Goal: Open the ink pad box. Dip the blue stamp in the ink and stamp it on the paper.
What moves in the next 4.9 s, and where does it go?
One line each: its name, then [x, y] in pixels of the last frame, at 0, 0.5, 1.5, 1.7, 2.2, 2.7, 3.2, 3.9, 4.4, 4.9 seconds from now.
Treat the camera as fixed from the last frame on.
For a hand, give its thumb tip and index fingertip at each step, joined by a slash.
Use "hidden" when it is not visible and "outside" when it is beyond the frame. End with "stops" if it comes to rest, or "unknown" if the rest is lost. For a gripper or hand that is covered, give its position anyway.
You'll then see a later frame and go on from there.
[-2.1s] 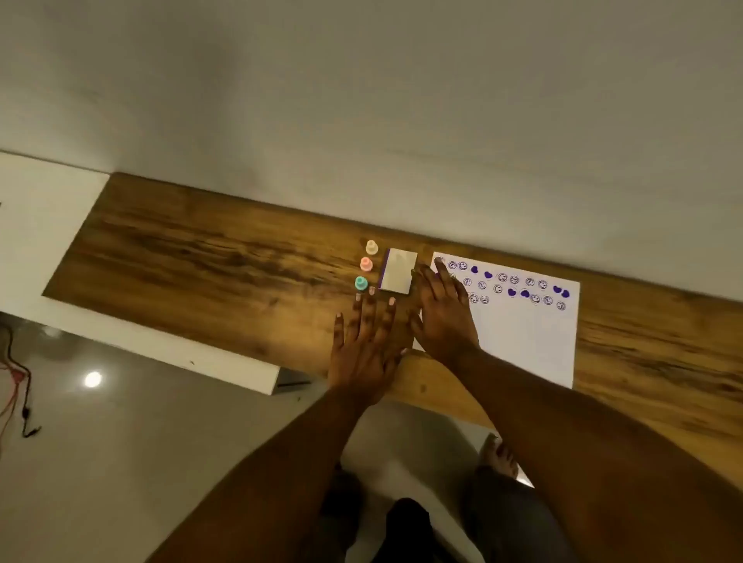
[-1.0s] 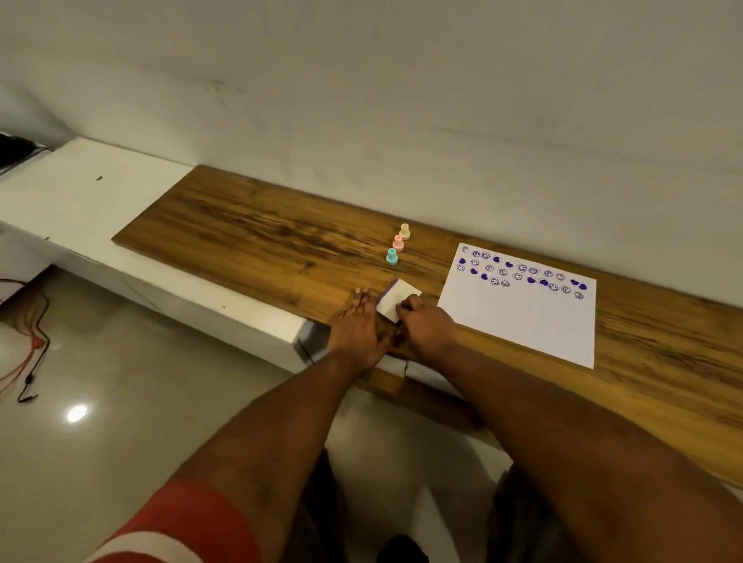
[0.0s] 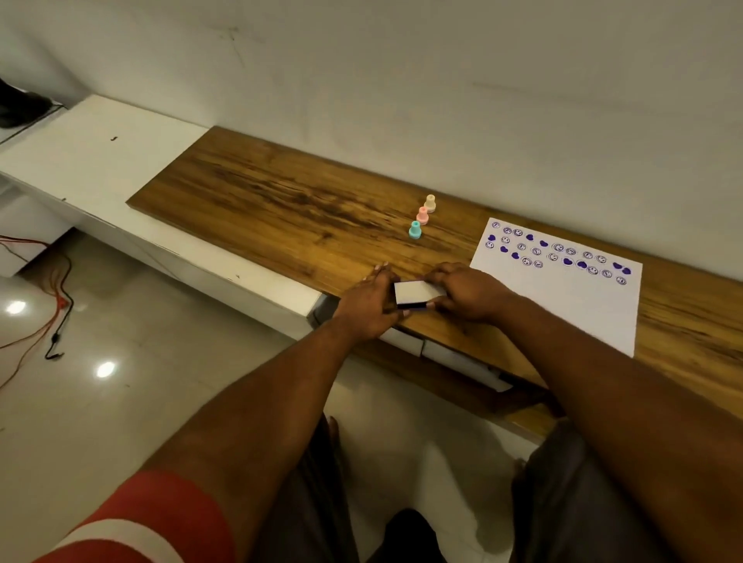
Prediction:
blue stamp: [414, 230] [414, 230] [414, 230] [414, 230] [413, 228] [389, 242] [396, 243] [424, 261] [418, 256] [422, 289]
blue stamp cap: hidden hidden hidden hidden hidden [388, 246] [394, 245] [396, 257] [386, 263] hidden
left hand: [408, 312]/[396, 278] [410, 311]/[391, 261] [411, 313]/[390, 261] [413, 310]/[389, 249] [402, 285]/[375, 238] [395, 249]/[384, 230] [398, 249]/[392, 234] [397, 262]/[393, 250] [384, 269]/[381, 251] [410, 297]/[412, 271]
right hand: [429, 302]/[423, 275] [429, 256]/[428, 265] [426, 246]/[431, 240] [422, 231]/[426, 216] [408, 227]/[417, 220] [389, 234]/[399, 235] [398, 232]/[407, 243] [421, 266]/[424, 255] [416, 259]/[419, 246] [418, 288]/[419, 284]

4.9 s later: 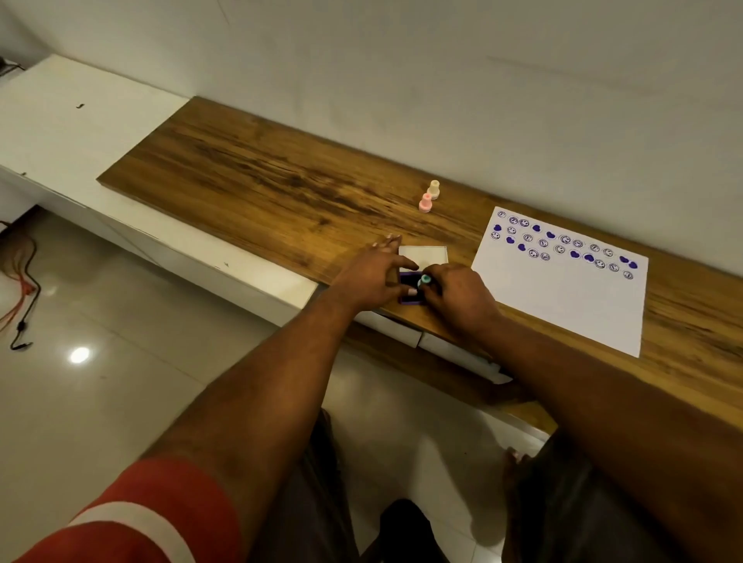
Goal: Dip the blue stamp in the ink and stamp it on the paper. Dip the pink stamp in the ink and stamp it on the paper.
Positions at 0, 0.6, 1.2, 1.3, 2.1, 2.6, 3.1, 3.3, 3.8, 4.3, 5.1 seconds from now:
blue stamp: [425, 281] [472, 248] [568, 248] [566, 251] [564, 254] [564, 254] [617, 219] [535, 204] [391, 241] [387, 249] [383, 255]
left hand: [413, 290]/[415, 262] [466, 297]/[455, 233] [543, 302]/[523, 255] [541, 303]/[522, 257] [539, 303]/[521, 256] [536, 305]/[520, 258] [528, 284]/[506, 237] [473, 253]/[447, 215] [390, 269]/[371, 244] [390, 268]/[377, 242] [391, 259]/[376, 244]
right hand: [423, 281]/[423, 276] [470, 251]/[472, 245] [567, 252]/[572, 246] [566, 255]/[569, 248] [563, 254]/[570, 246] [561, 255]/[570, 248] [613, 214]/[610, 226] [530, 203]/[533, 202] [389, 245]/[391, 237] [384, 251]/[386, 243] [406, 215]/[418, 208]

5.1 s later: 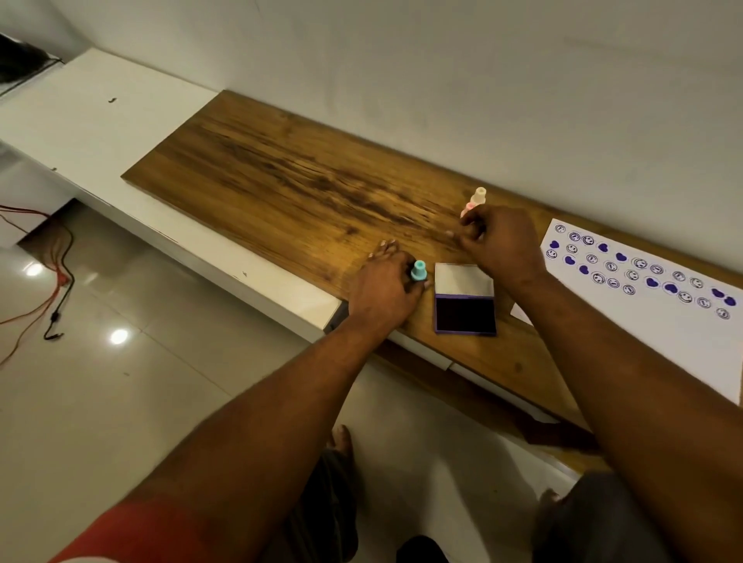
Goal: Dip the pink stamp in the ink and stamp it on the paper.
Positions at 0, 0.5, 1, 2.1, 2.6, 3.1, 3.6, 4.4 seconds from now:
pink stamp: [468, 210] [474, 225] [427, 224] [405, 247] [458, 255] [486, 278] [482, 293] [473, 301]
pink stamp cap: hidden hidden [421, 228] [398, 257] [393, 279] [395, 291] hidden hidden
left hand: [428, 278]/[412, 259] [431, 278]/[404, 249] [429, 262]/[397, 228] [408, 264]/[400, 244] [399, 289]/[391, 267] [412, 297]/[392, 267] [468, 332]/[456, 286] [470, 332]/[458, 291]
right hand: [449, 229]/[463, 220] [471, 227]/[479, 212] [424, 222]/[431, 216] [405, 252]/[404, 242] [454, 267]/[457, 252] [483, 289]/[486, 274] [484, 301]/[485, 288] [474, 312]/[474, 302]

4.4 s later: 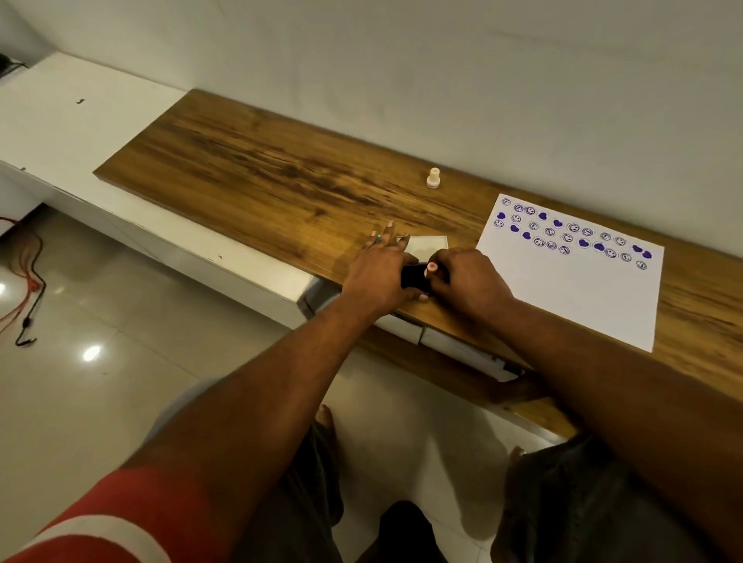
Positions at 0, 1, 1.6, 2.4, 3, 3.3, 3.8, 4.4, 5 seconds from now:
pink stamp: [431, 269] [610, 238] [611, 230] [600, 241] [690, 209] [658, 196] [415, 213] [356, 249] [357, 255]
pink stamp cap: hidden [364, 262] [364, 262] [364, 262] [364, 262] [364, 262] [360, 260] [356, 257] [355, 249]
left hand: [427, 293]/[416, 259] [553, 281]/[533, 228] [577, 287]/[549, 239] [582, 285]/[553, 237] [584, 285]/[555, 235] [573, 263]/[542, 216] [393, 223]/[378, 196] [364, 263]/[350, 252] [362, 261]/[351, 255]
right hand: [429, 275]/[430, 267] [601, 243]/[604, 243] [601, 233]/[602, 232] [594, 242]/[598, 237] [675, 212]/[669, 218] [645, 197]/[639, 206] [411, 220]/[411, 213] [354, 253]/[357, 245] [364, 260]/[361, 248]

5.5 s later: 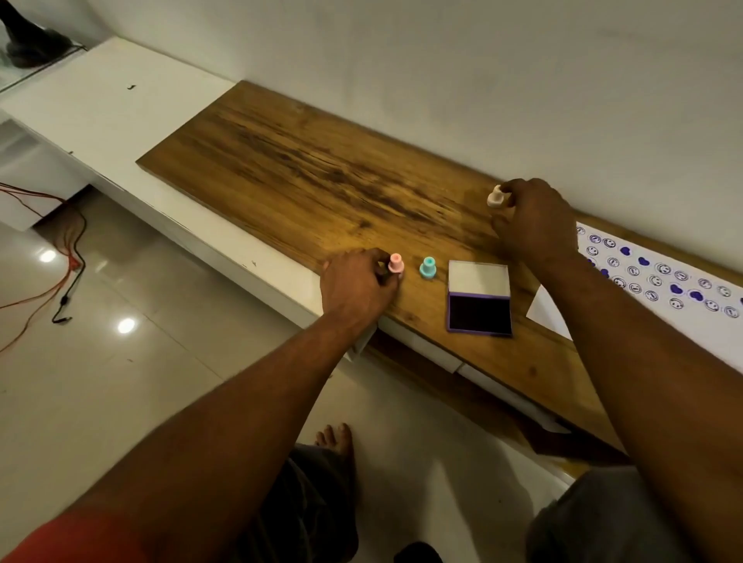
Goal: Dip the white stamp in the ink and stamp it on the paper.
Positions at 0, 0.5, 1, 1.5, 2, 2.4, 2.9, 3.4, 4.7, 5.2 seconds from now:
white stamp: [497, 196] [491, 204] [455, 219] [437, 253] [422, 272] [463, 260] [496, 275] [500, 302] [564, 246] outside
white stamp cap: hidden hidden [449, 226] [428, 261] [417, 280] [408, 292] hidden hidden hidden [413, 291]
left hand: [400, 265]/[387, 256] [402, 266]/[381, 236] [434, 251]/[413, 224] [436, 265]/[424, 252] [423, 293]/[417, 272] [416, 303]/[406, 280] [452, 320]/[435, 279] [481, 324]/[465, 280] [494, 330]/[481, 279] [685, 340]/[647, 283]
right hand: [495, 215]/[503, 188] [492, 220]/[492, 190] [453, 218]/[463, 210] [430, 258]/[437, 260] [424, 279]/[423, 267] [461, 271]/[464, 253] [492, 286]/[495, 272] [504, 310]/[500, 296] [567, 258]/[569, 248] [742, 309]/outside

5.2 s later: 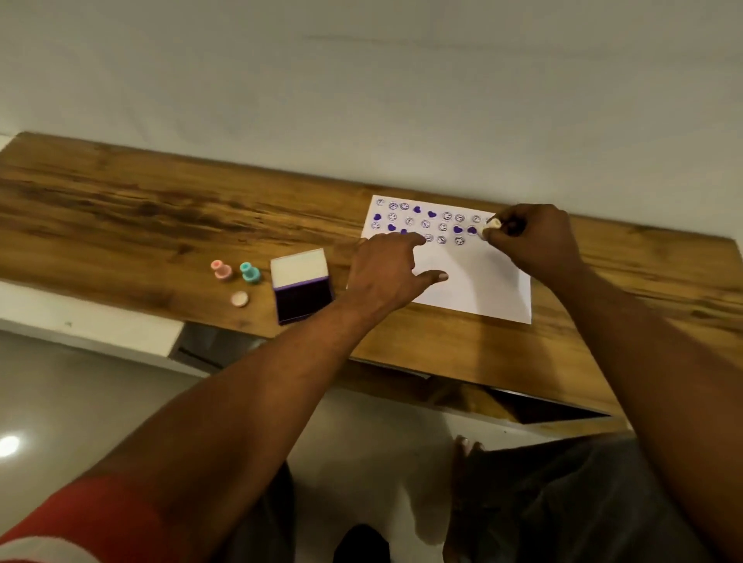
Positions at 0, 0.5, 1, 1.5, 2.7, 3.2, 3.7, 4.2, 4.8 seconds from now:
white stamp: [492, 225] [482, 230] [493, 178] [474, 237] [486, 181] [289, 236] [225, 296] [231, 294] [231, 291]
left hand: [449, 268]/[421, 231] [464, 274]/[435, 235] [464, 274]/[435, 235] [465, 274]/[435, 236] [432, 261]/[411, 224] [267, 281]/[258, 280] [235, 310]/[219, 287] [237, 302]/[227, 288] [235, 300]/[223, 283]
right hand: [482, 231]/[493, 225] [480, 236]/[484, 228] [492, 179]/[492, 171] [474, 237]/[476, 231] [482, 182]/[482, 188] [284, 243]/[287, 231] [220, 300]/[216, 288] [235, 289]/[231, 279] [262, 253]/[264, 237]

